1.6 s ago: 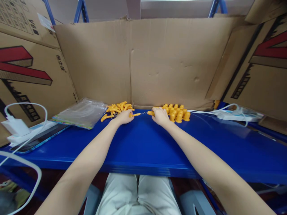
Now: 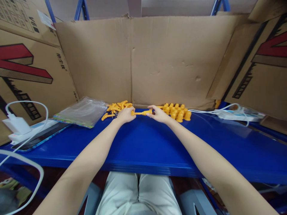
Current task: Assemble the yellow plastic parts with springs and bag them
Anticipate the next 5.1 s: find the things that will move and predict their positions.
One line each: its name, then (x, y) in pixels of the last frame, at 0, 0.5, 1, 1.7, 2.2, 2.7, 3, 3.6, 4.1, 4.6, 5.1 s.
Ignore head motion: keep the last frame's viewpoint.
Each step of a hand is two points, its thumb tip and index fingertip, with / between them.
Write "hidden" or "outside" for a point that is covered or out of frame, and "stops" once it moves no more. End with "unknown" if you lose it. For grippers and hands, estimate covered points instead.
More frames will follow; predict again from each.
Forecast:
left hand: (135, 116)/(134, 113) (136, 115)/(135, 113) (135, 115)/(135, 113) (135, 116)/(135, 116) (137, 115)/(138, 113) (138, 114)/(139, 111) (139, 115)/(139, 112) (142, 116)/(138, 113) stops
right hand: (147, 114)/(147, 108) (149, 104)/(152, 115) (149, 111)/(151, 111) (147, 115)/(148, 111) (146, 116)/(147, 115) stops

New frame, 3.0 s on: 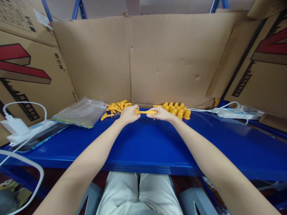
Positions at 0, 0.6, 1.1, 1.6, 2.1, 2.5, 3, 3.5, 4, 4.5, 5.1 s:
yellow T-handle with metal spiral: (138, 112) (137, 112) (137, 113) (137, 112) (137, 112) (137, 112) (135, 110) (152, 104) (154, 105) (154, 105) (151, 106)
yellow plastic sleeve: (152, 112) (151, 112) (151, 112) (151, 111) (151, 111) (151, 112) (147, 108) (157, 108) (156, 109) (155, 109) (153, 112)
left hand: (138, 114)/(139, 112) (141, 115)/(138, 113) (141, 115)/(138, 113) (142, 115)/(138, 112) (141, 115)/(138, 111) (141, 115)/(138, 111) (139, 114)/(137, 107) (138, 115)/(138, 111) (139, 117)/(139, 117) stops
right hand: (146, 116)/(147, 116) (146, 116)/(147, 115) (146, 116)/(146, 115) (146, 115)/(147, 115) (146, 114)/(147, 115) (146, 114)/(147, 115) (149, 108)/(148, 106) (156, 110)/(152, 106) (155, 112)/(152, 112) (154, 113)/(149, 112) (153, 114)/(153, 108)

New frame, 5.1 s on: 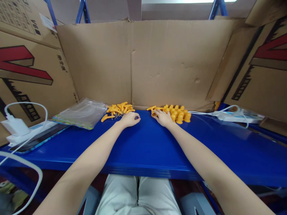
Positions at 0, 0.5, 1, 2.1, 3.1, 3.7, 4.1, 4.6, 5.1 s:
yellow T-handle with metal spiral: (106, 118) (106, 118) (106, 118) hidden (133, 117) stops
yellow plastic sleeve: hidden hidden hidden (156, 118) (153, 115) (152, 115) (151, 115) (147, 116) (146, 116)
left hand: (139, 119)/(139, 120) (139, 119)/(139, 120) (139, 119)/(139, 120) (113, 117)/(112, 114) (134, 119)/(133, 119) stops
right hand: (154, 116)/(153, 111) (157, 112)/(156, 110) (174, 115)/(172, 112) (154, 114)/(155, 115) (151, 120)/(152, 117) (156, 116)/(153, 113) (156, 115)/(153, 114) (151, 116)/(149, 114) (148, 117)/(144, 112)

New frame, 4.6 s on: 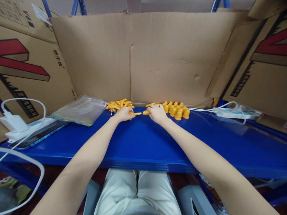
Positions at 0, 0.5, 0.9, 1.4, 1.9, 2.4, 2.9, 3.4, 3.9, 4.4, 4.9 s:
right hand: (151, 112)/(148, 111) (147, 114)/(144, 109) (147, 115)/(143, 108) (150, 115)/(148, 105) (149, 109)/(149, 110) (148, 114)/(149, 112) (148, 110)/(150, 115) (149, 106)/(151, 114) stops

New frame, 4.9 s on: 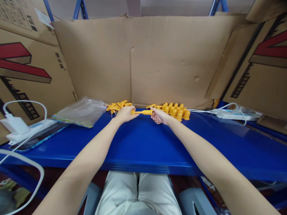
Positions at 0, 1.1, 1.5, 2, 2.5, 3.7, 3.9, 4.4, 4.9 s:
yellow T-handle with metal spiral: (134, 112) (149, 106) stops
yellow T-handle with metal spiral: hidden hidden hidden hidden hidden hidden hidden (115, 106) (115, 100)
left hand: (138, 115)/(135, 112) (137, 115)/(136, 113) (136, 115)/(136, 115) (136, 115)/(136, 115) (137, 115)/(136, 116) (112, 111)/(115, 106) (112, 111)/(115, 106) (115, 112)/(120, 110) (115, 106)/(119, 102)
right hand: (151, 106)/(152, 116) (149, 111)/(147, 108) (149, 111)/(147, 109) (149, 113)/(146, 106) (176, 109)/(178, 109) (166, 119)/(170, 117) stops

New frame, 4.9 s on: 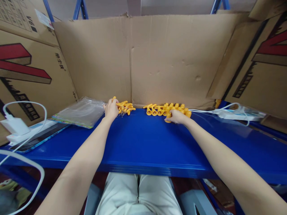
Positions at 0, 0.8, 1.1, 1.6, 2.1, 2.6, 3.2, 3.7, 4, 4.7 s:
yellow T-handle with metal spiral: (115, 100) (131, 110) (133, 113) (133, 112) (134, 112) (136, 114) stops
yellow plastic sleeve: (168, 118) (161, 117) (160, 115) (156, 113) (152, 114) stops
left hand: (116, 106)/(119, 102) (134, 112)/(132, 108) (136, 115)/(135, 111) (136, 115)/(135, 111) (137, 115)/(135, 111) (139, 115)/(139, 113) (138, 116)/(136, 114) (139, 115)/(137, 113) (138, 115)/(136, 114) (141, 116)/(137, 112)
right hand: (166, 120)/(169, 118) (158, 119)/(161, 119) (157, 118)/(160, 115) (157, 115)/(155, 112) (154, 116)/(152, 112) (151, 116)/(147, 111) (151, 118)/(152, 113) (156, 106)/(154, 119) (152, 113)/(154, 114) (157, 105)/(154, 118)

